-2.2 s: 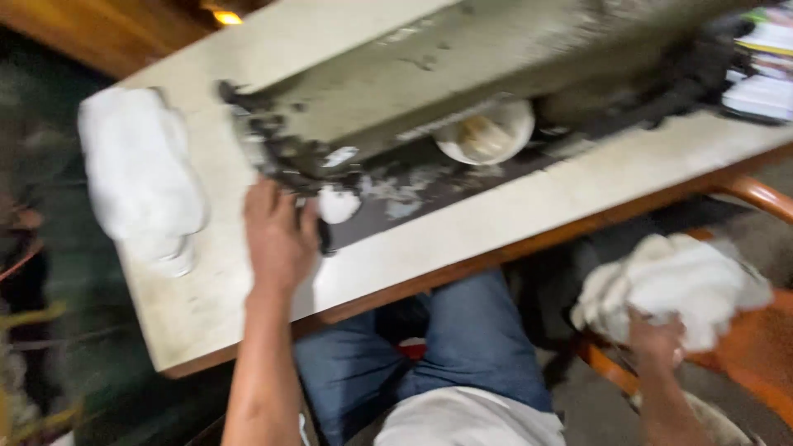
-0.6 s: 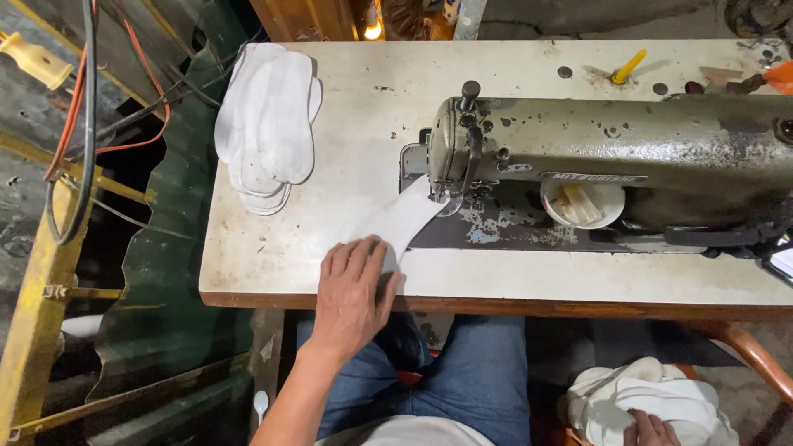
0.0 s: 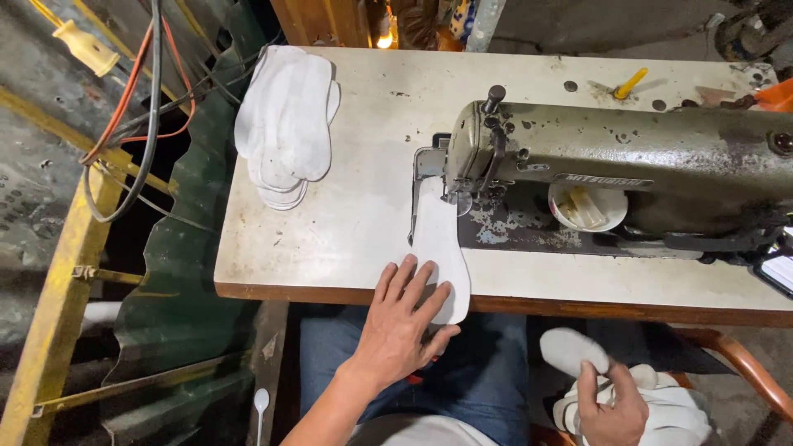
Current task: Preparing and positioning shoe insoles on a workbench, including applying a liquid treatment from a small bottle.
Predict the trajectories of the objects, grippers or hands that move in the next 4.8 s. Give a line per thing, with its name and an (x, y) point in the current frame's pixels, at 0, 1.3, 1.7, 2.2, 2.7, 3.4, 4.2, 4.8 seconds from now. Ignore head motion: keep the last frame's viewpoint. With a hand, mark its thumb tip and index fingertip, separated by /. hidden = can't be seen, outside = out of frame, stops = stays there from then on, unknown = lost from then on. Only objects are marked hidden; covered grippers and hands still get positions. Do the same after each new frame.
white shoe insole: (439, 248) (437, 237) (437, 236) (437, 233) (438, 228) (438, 224) (440, 212) (441, 203)
white shoe insole: (582, 362) (504, 279) (492, 288) (479, 300) (485, 309) (488, 321) (498, 335) (498, 331)
left hand: (459, 328)/(446, 288) (444, 313)/(437, 264) (446, 311)/(436, 262) (442, 306)/(434, 260) (442, 301)/(434, 256) (442, 296)/(433, 251) (446, 281)/(437, 235) (445, 271)/(440, 224)
right hand: (587, 364)/(608, 361) (533, 291)/(529, 255) (505, 302)/(516, 253) (495, 318)/(489, 279) (496, 320)/(494, 291) (488, 326)/(495, 295) (514, 320)/(493, 308) (497, 328)/(485, 311)

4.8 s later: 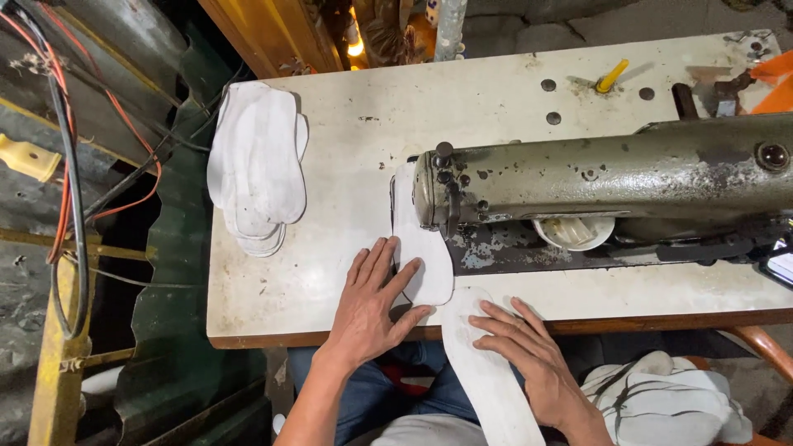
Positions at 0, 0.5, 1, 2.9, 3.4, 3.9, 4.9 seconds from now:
white shoe insole: (419, 238) (414, 232) (412, 225) (414, 216) (412, 216) (410, 215) (421, 230)
white shoe insole: (487, 369) (469, 371) (449, 367) (435, 329) (433, 322) (433, 324) (439, 326)
left hand: (429, 308)/(420, 259) (423, 298)/(415, 252) (413, 291)/(414, 270) stops
right hand: (485, 368)/(473, 347) (475, 356)/(455, 347) (460, 349)/(438, 340) unknown

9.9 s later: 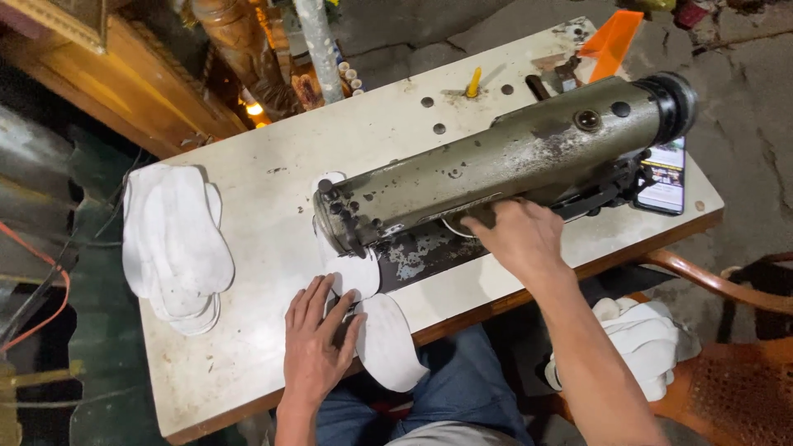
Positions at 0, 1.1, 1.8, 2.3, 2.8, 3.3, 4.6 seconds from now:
white shoe insole: (343, 259) (349, 263) (349, 264) (349, 264) (350, 265) (341, 256) (314, 251)
white shoe insole: (388, 343) (386, 344) (387, 345) (385, 345) (386, 344) (383, 343) (311, 345)
small clear bottle with yellow nozzle: hidden (702, 139) (723, 88) (718, 89) (716, 89) (658, 175) (322, 310)
left hand: (360, 318)/(353, 293) (358, 318)/(351, 294) (359, 320)/(352, 294) (359, 320)/(351, 293) (359, 318)/(351, 293) (354, 317)/(345, 292) (313, 333)/(304, 311)
right hand: (464, 219)/(496, 229) (691, 160)/(708, 140) (724, 107)/(755, 54) (716, 107)/(745, 54) (716, 112)/(745, 58) (654, 192)/(672, 189) (346, 326)/(337, 321)

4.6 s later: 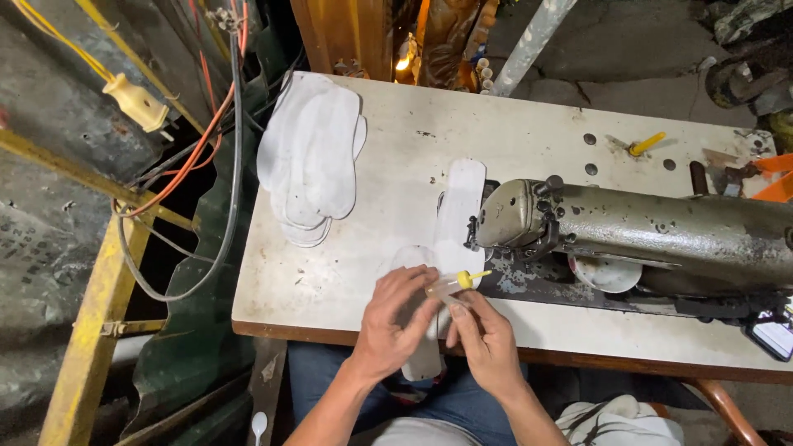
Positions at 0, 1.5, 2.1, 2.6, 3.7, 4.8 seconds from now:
small clear bottle with yellow nozzle: (449, 285) (433, 223) (455, 191) (468, 184) (454, 203) (468, 189)
left hand: (438, 302)/(436, 278) (427, 244)/(420, 211) (467, 205)/(456, 177) (489, 198)/(475, 167) (448, 201)/(448, 192) (478, 197)/(467, 177)
right hand: (457, 309)/(443, 299) (460, 300)/(468, 279) (481, 298)/(482, 284) stops

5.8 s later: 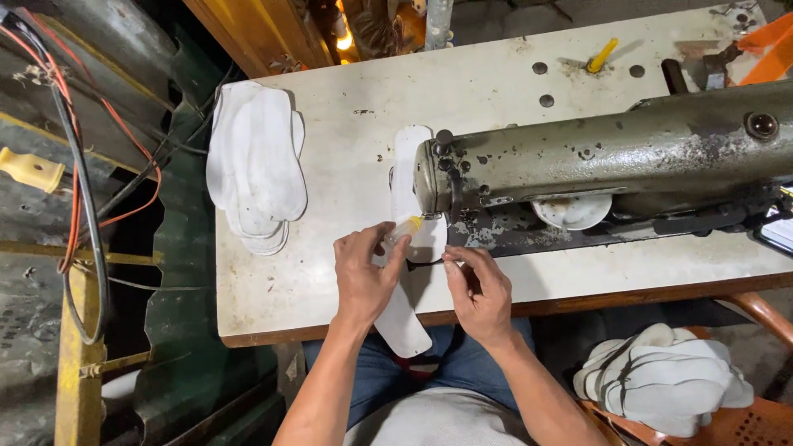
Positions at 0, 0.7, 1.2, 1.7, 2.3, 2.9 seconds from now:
small clear bottle with yellow nozzle: (396, 237) (398, 242) (443, 280) (567, 208) (555, 199) (555, 199)
beige cloth rag: hidden hidden outside outside outside (534, 361)
left hand: (407, 240)/(393, 228) (408, 248)/(394, 235) (449, 300)/(439, 277) (397, 284)/(386, 264) (408, 282)/(396, 259) (536, 377)/(542, 333)
right hand: (451, 262)/(446, 251) (444, 261)/(440, 248) (467, 282)/(467, 278) (573, 230)/(600, 210) outside (542, 369)/(531, 358)

